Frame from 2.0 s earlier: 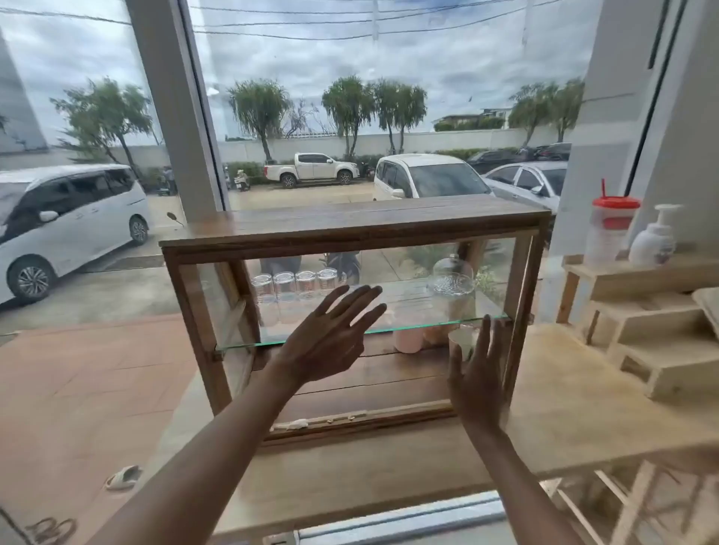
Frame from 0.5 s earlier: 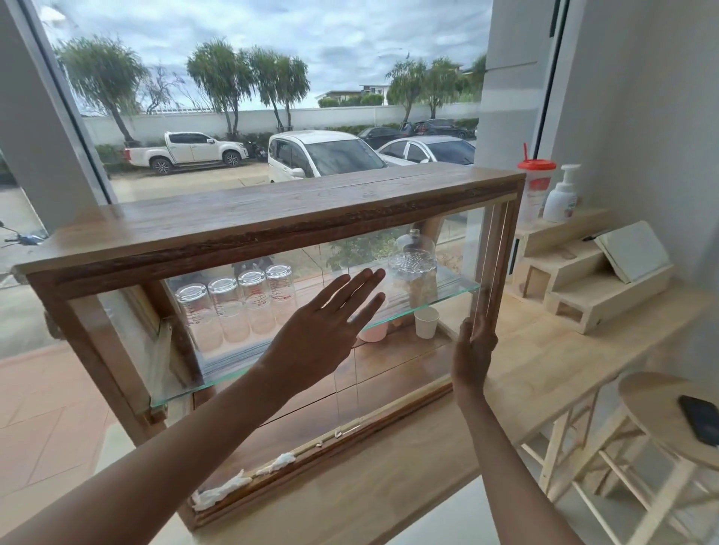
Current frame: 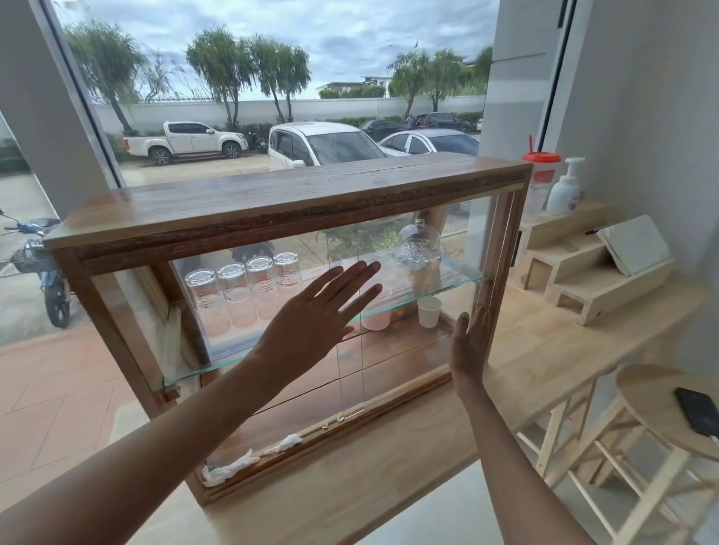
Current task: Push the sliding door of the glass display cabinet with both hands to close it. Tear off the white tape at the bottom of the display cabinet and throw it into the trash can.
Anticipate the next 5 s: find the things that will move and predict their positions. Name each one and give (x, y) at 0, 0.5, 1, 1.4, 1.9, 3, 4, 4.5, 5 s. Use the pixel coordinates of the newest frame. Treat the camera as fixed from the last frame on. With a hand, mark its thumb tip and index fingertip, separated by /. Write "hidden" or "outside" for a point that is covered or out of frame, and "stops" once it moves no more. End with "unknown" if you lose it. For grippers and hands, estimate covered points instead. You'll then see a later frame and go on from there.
sliding glass door pane: (416, 306) (401, 308) (381, 312) (378, 314) (379, 313) (352, 322) stops
short white tape piece: (285, 444) (285, 444) (285, 444) (285, 444) (285, 444) (285, 444) (289, 427) (277, 432) (276, 434)
left hand: (351, 322)/(373, 273) (328, 331)/(350, 280) (302, 335)/(334, 290) (315, 337)/(336, 286) (303, 340)/(324, 290) (282, 440)/(275, 422) (272, 432)/(270, 429) (250, 440)/(248, 442) (249, 444)/(247, 444)
right hand: (465, 315)/(484, 306) (461, 320)/(482, 309) (428, 335)/(455, 322) (410, 340)/(443, 329) (404, 343)/(437, 331) (339, 436)/(337, 432) (297, 446)/(298, 438) (284, 428)/(293, 442) (280, 431)/(287, 434)

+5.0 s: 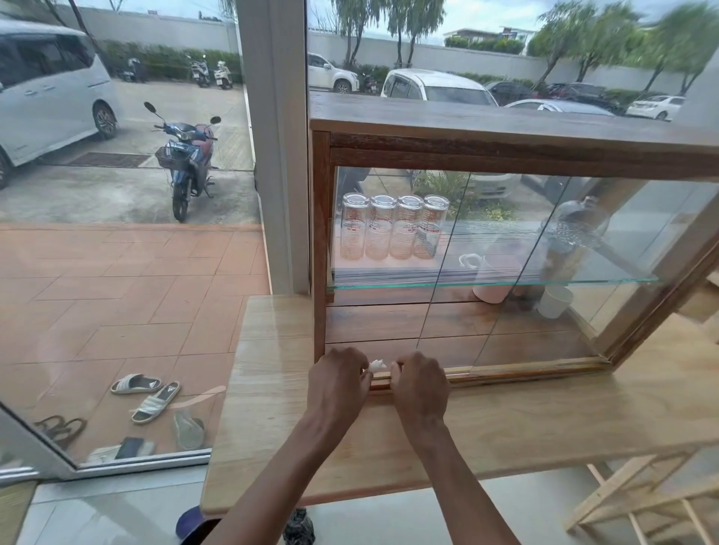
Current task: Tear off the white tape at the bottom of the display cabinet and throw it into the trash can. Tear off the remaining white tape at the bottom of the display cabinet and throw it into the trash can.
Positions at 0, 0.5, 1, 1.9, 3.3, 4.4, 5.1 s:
short white tape piece: (376, 365) (375, 370) (317, 449) outside outside hidden hidden
left hand: (370, 365)/(367, 364) (375, 367)/(369, 368) (312, 443)/(309, 434) outside outside outside (220, 492)/(180, 428)
right hand: (392, 363)/(396, 369) (396, 366)/(398, 368) (366, 419)/(365, 419) outside (196, 523)/(194, 524) (99, 488)/(137, 445) (268, 468)/(297, 390)

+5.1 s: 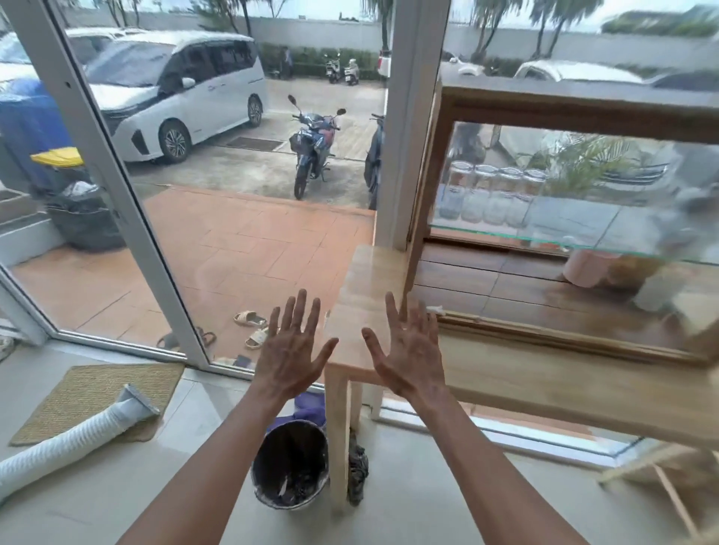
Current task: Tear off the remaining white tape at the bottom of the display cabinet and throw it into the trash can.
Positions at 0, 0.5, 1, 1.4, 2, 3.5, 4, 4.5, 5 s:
long white tape piece: (433, 310) (433, 310) (425, 310) (435, 310) (441, 310) (260, 348) (224, 399) (233, 419) (232, 423)
left hand: (333, 339)/(313, 298) (437, 344)/(434, 302) (429, 326)/(439, 301) (421, 311)/(430, 310) (423, 307)/(426, 313) (267, 368)/(262, 367) (210, 409)/(213, 397) (219, 423)/(225, 418) (228, 423)/(227, 420)
right hand: (368, 328)/(393, 290) (468, 343)/(478, 318) (492, 331)/(479, 313) (487, 318)/(480, 324) (494, 315)/(479, 313) (341, 348)/(342, 353) (281, 402)/(281, 416) (278, 413)/(274, 413) (286, 420)/(282, 419)

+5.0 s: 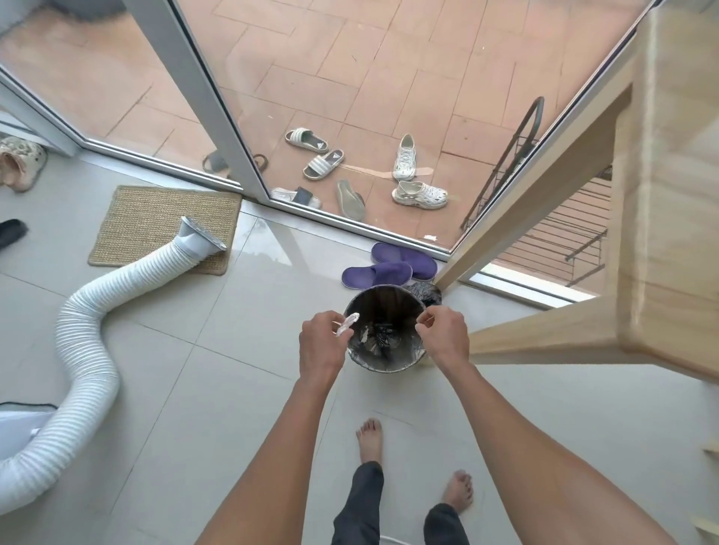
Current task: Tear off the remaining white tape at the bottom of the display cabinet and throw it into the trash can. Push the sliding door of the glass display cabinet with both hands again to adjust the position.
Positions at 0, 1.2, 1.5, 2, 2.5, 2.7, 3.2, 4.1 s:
long white tape piece: (348, 323) (379, 321) (376, 325) hidden hidden hidden hidden hidden
left hand: (349, 331)/(344, 323) (377, 320)/(382, 317) (367, 323)/(374, 321) (316, 299)/(288, 264) (463, 299)/(330, 144) outside/(687, 180) outside unknown
right hand: (421, 328)/(415, 325) (436, 323)/(436, 318) (436, 321)/(436, 315) (394, 282)/(415, 248) (707, 263)/outside outside outside unknown

